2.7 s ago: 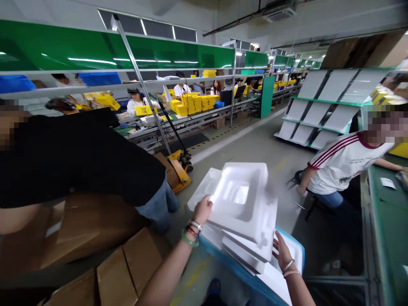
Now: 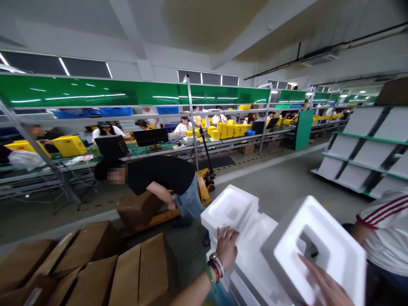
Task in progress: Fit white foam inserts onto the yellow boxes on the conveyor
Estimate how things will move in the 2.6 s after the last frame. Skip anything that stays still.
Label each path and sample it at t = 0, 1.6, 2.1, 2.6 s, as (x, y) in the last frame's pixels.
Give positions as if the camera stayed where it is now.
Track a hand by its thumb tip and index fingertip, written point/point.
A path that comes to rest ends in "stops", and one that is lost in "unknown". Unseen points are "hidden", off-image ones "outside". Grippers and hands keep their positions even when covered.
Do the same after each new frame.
white foam insert with square hole: (316, 253) outside outside outside
right hand: (303, 301)/(294, 257) outside outside outside

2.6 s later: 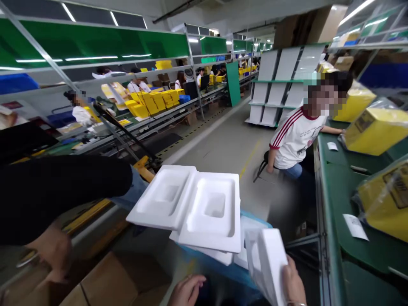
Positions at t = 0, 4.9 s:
white recessed foam tray: (212, 209) (233, 198)
left hand: (197, 281)/(204, 280) (151, 251)/(159, 220)
right hand: (287, 264)/(285, 256) (261, 190)/(260, 174)

